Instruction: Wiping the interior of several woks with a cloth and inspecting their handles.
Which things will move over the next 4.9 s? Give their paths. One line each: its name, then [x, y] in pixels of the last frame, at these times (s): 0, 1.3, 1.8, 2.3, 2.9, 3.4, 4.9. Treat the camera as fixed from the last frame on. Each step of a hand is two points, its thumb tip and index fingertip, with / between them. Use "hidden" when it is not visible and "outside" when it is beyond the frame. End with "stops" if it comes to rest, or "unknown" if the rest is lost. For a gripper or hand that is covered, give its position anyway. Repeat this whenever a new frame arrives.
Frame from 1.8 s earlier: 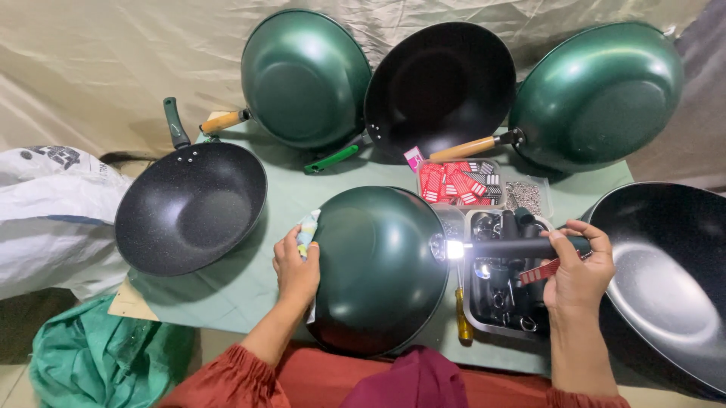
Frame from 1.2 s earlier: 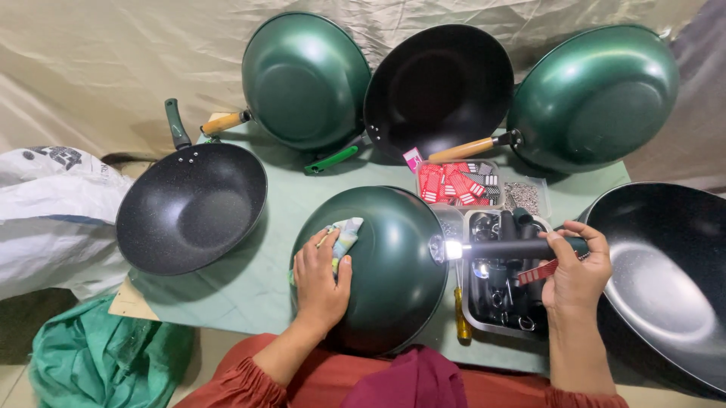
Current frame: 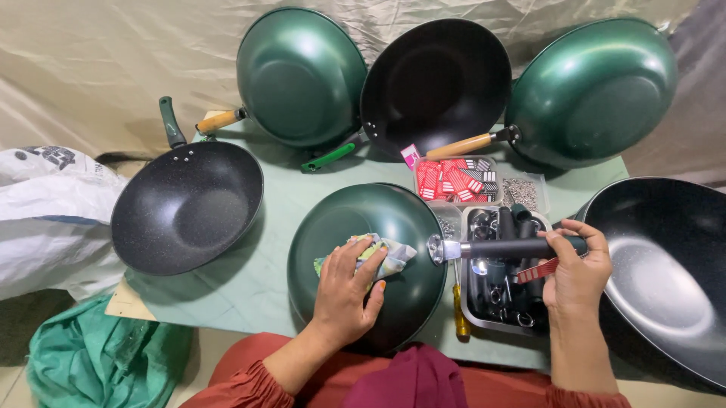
small pale patterned cloth: [377, 254] [352, 239] [321, 250] [395, 269] [410, 190] [337, 193] [411, 236]
left hand: [380, 283]/[384, 251] [357, 259]/[353, 230] [326, 273]/[314, 246] [408, 305]/[412, 270] [414, 193]/[410, 188] [341, 194]/[337, 196] [433, 253]/[438, 231]
right hand: [550, 233]/[568, 225] [549, 235]/[567, 229] [549, 232]/[566, 227] [552, 232]/[569, 223] [551, 230]/[569, 221] [546, 227]/[564, 223] [587, 250]/[604, 243]

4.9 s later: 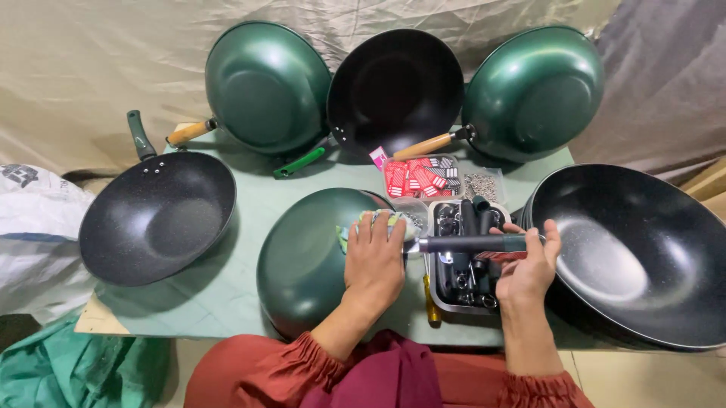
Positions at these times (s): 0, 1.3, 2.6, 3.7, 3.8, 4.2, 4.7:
green wok with black handle and red tag: [334, 263] [320, 261] stops
small pale patterned cloth: [379, 228] [445, 231] [427, 233] [434, 234] [432, 234] [466, 235] [451, 237]
left hand: [400, 243]/[403, 221] [452, 251]/[462, 228] [429, 255]/[436, 229] [444, 258]/[452, 232] [440, 259]/[447, 231] [468, 264]/[478, 233] [442, 258]/[458, 235]
right hand: [538, 232]/[553, 224] [528, 234]/[507, 226] [522, 233]/[506, 226] [517, 234]/[510, 226] [515, 234]/[513, 227] [506, 235]/[507, 231] [501, 238]/[511, 229]

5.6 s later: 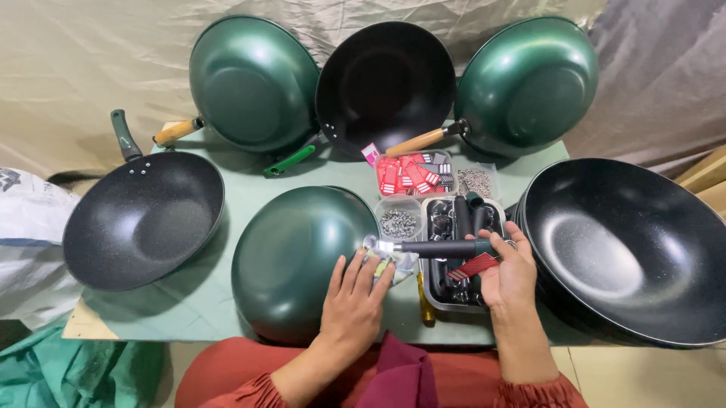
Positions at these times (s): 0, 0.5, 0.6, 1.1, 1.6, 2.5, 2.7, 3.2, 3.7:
small pale patterned cloth: [389, 265] [356, 219] [336, 221] [259, 228] [313, 230] [250, 236] stops
left hand: [376, 293]/[391, 267] [350, 230]/[353, 206] [328, 215]/[331, 195] [252, 223]/[250, 217] [309, 242]/[308, 213] [246, 230]/[242, 224] stops
right hand: [492, 236]/[507, 226] [491, 233]/[516, 216] [492, 234]/[515, 217] [493, 233]/[517, 216] [502, 231]/[526, 216] [500, 227]/[527, 211] [503, 228]/[532, 207] [519, 235]/[552, 200] [522, 241]/[558, 201]

